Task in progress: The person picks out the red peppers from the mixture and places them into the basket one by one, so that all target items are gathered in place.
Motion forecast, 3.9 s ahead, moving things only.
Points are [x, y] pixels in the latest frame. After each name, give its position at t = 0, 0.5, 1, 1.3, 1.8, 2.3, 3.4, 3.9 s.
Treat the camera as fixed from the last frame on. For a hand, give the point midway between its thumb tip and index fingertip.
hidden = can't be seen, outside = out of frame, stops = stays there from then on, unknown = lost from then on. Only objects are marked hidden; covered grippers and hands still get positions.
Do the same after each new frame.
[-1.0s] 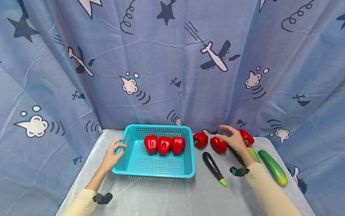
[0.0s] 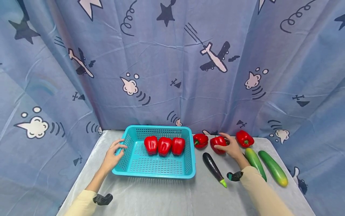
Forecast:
red bell pepper: [218, 145] [219, 145] [219, 144] [219, 144] [216, 144] [209, 141] [180, 140] [167, 143]
right hand: [223, 139] [225, 139] [228, 139] [229, 139] [226, 138] [217, 138] [187, 138] [173, 140]

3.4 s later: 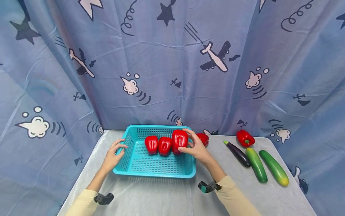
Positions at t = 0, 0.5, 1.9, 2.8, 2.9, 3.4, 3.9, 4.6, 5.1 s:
red bell pepper: [180, 140] [167, 143] [151, 160] [151, 160] [151, 160] [150, 162] [149, 163] [152, 164] [152, 164]
right hand: [187, 138] [174, 140] [157, 154] [157, 154] [157, 154] [156, 156] [156, 158] [157, 155] [167, 151]

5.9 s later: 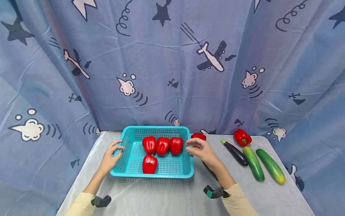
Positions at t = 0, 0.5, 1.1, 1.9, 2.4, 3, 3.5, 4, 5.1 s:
right hand: [193, 145] [208, 138] [210, 136] [203, 137] [203, 137] [207, 134] [211, 135] [213, 134] [200, 140]

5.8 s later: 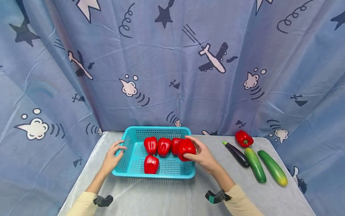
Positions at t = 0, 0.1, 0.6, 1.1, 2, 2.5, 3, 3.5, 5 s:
red bell pepper: [187, 150] [185, 150] [178, 151] [171, 155] [166, 157] [167, 157] [167, 160] [167, 164] [165, 165]
right hand: [190, 145] [189, 145] [184, 147] [177, 151] [173, 151] [173, 151] [172, 153] [171, 156] [170, 162]

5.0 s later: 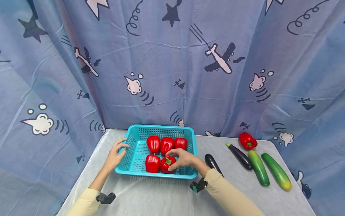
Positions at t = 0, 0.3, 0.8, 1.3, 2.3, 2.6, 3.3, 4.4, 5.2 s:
right hand: [173, 162] [175, 160] [174, 159] [174, 160] [173, 161] [173, 161] [176, 155] [211, 150] [231, 151]

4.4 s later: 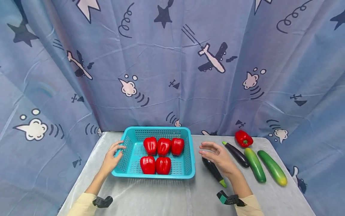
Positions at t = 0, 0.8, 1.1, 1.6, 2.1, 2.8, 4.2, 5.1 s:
right hand: [207, 149] [227, 150] [235, 147] [245, 144] [253, 138] [249, 136] [247, 135] [247, 131]

